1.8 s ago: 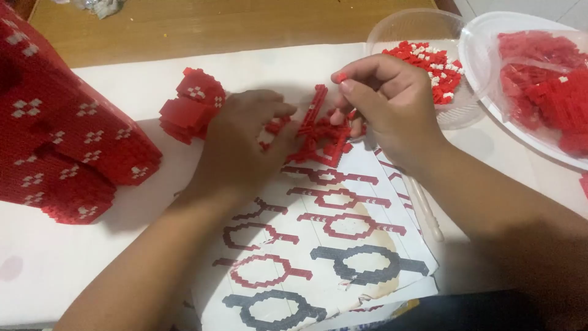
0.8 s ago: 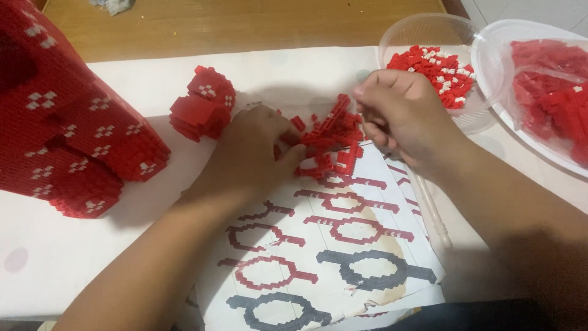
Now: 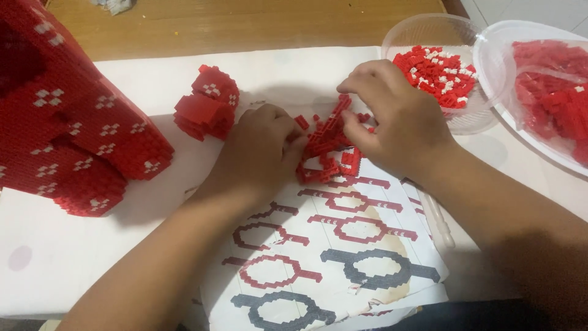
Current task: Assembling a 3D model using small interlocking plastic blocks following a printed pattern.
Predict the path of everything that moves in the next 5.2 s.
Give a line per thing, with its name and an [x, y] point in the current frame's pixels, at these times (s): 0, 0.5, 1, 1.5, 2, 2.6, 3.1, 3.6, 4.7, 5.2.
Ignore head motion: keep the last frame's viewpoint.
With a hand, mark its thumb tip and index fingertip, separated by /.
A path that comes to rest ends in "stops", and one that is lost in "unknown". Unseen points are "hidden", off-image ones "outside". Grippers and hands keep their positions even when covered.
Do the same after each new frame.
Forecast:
long stepped red block strip: [322, 131] [319, 137] [305, 101] [304, 94] [302, 95] [293, 95] [294, 96] [285, 93] [290, 100] [292, 102]
tiny red brick: hidden hidden hidden hidden hidden [336, 116] [323, 138] [332, 141] [335, 118] [342, 112]
left hand: [300, 136]/[302, 143] [303, 150]/[298, 153] [288, 107]/[298, 114] [299, 100]/[319, 115] [299, 102]/[320, 98] [295, 104]/[308, 111] [296, 104]/[295, 102] [293, 100]/[296, 108] [296, 108]/[301, 116] [299, 112]/[300, 121]
right hand: [351, 113]/[344, 92] [349, 130]/[330, 113] [338, 116]/[332, 107] [340, 124]/[324, 113] [339, 114]/[335, 102] [340, 122]/[336, 108] [326, 142]/[319, 129] [334, 142]/[332, 138] [339, 115]/[335, 115] [335, 146]/[335, 148]

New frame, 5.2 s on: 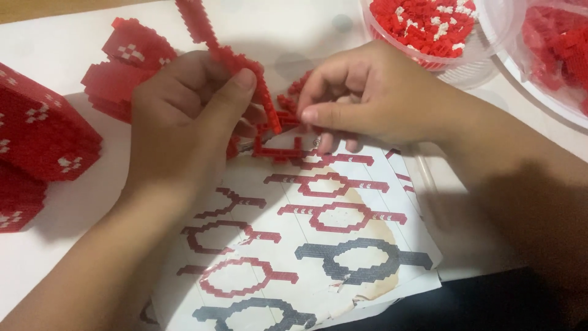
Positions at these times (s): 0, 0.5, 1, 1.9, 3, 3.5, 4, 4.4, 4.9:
long stepped red block strip: [235, 63] [238, 65] [240, 71] [275, 95] [268, 96] [269, 94] [275, 94] stops
tiny red brick: [308, 72] [316, 63] [325, 54] [299, 98] [286, 105] [289, 103] [295, 96] [296, 101] [296, 102]
left hand: [249, 76]/[251, 89] [250, 76]/[255, 94] [252, 85]/[271, 87] [289, 119]/[290, 100] [278, 109]/[285, 120] [279, 104]/[283, 115] [271, 107]/[291, 99] [272, 106]/[290, 109] [274, 108]/[287, 124]
right hand: [303, 118]/[304, 121] [303, 145]/[301, 148] [329, 52]/[325, 49] [303, 100]/[300, 86] [290, 114]/[285, 96] [292, 110]/[291, 95] [300, 97]/[300, 88] [301, 103]/[301, 95] [300, 105]/[301, 97]

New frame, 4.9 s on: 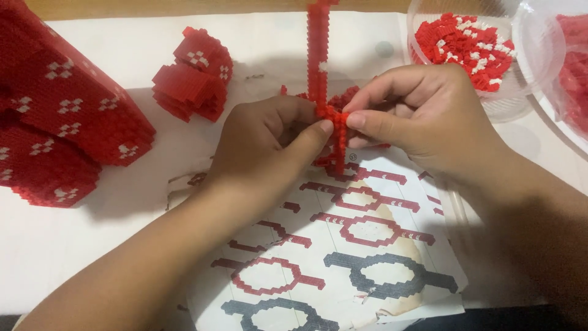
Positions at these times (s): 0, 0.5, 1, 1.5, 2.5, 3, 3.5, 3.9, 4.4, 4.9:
long stepped red block strip: [330, 112] [330, 115] [332, 117] [332, 110] [352, 158] [352, 165] [353, 165] [355, 161] [341, 120] [342, 120]
left hand: [327, 121]/[335, 137] [328, 127]/[335, 146] [332, 128]/[338, 147] [344, 131]/[345, 133] [342, 150]/[357, 130] [352, 153]/[361, 134] [350, 150]/[361, 137] [346, 150]/[362, 135] [354, 137]/[339, 157] [354, 139]/[352, 138]
right hand: [349, 121]/[350, 114] [349, 125]/[351, 119] [348, 127]/[352, 121] [352, 117]/[353, 107] [354, 173]/[378, 132] [360, 154]/[376, 134] [361, 150]/[383, 139] [350, 166]/[377, 138] [393, 111]/[367, 118] [362, 130]/[359, 111]

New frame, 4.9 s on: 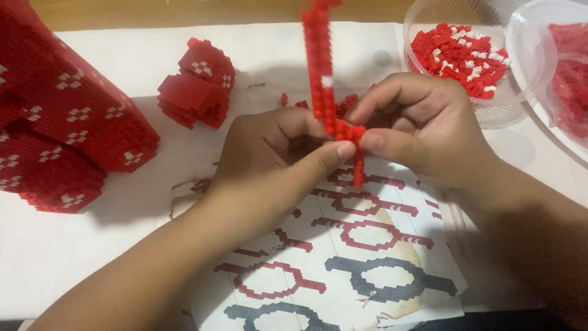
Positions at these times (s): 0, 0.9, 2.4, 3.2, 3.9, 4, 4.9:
long stepped red block strip: [341, 129] [329, 125] [277, 73] [322, 105] [324, 102] [324, 102] [325, 97]
left hand: [352, 147]/[350, 145] [343, 146]/[336, 145] [277, 80]/[292, 90] [289, 101]/[329, 124] [298, 89]/[316, 111] [299, 89]/[317, 106] [297, 90]/[312, 115]
right hand: [360, 138]/[357, 120] [347, 136]/[356, 125] [370, 74]/[377, 77] [345, 142]/[355, 145] [347, 136]/[355, 139] [347, 136]/[355, 138] [355, 122]/[356, 119]

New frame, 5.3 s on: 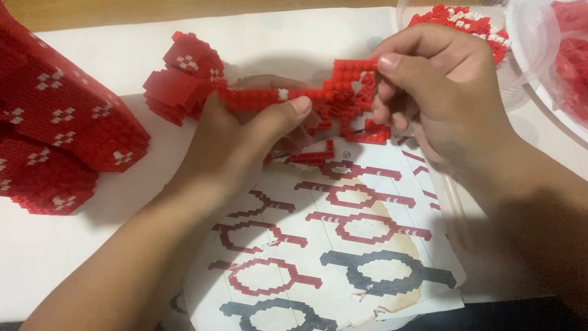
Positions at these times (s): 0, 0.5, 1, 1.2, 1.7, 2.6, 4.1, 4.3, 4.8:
long stepped red block strip: [333, 91] [350, 86] [354, 81] [353, 80] [354, 82] stops
left hand: [304, 102]/[311, 112] [307, 100]/[316, 109] [298, 99]/[312, 113] [299, 101]/[313, 114] [300, 100]/[315, 113] [294, 94]/[306, 104] stops
right hand: [379, 59]/[378, 66] [415, 31]/[412, 27] [425, 24]/[420, 25] [425, 23]/[419, 27] [426, 25]/[419, 27] [420, 31]/[412, 30] [422, 29]/[411, 33] [431, 26]/[411, 34] [466, 27]/[415, 33]

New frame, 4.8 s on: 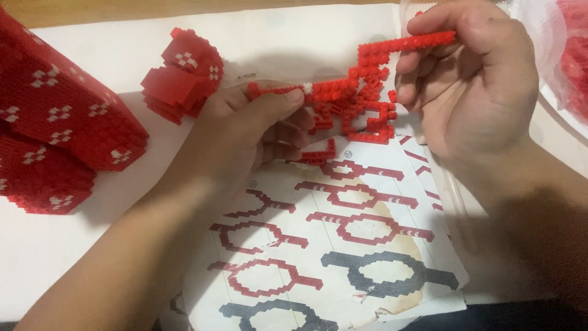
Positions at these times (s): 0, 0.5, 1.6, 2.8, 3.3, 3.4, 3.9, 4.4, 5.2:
right hand: [472, 23]/[419, 29] [470, 23]/[420, 28] [452, 32]/[417, 33] [446, 35]/[417, 35] [446, 37]/[419, 36] [447, 37]/[419, 34] [448, 40]/[422, 36] [447, 38]/[420, 37] [443, 41]/[415, 37]

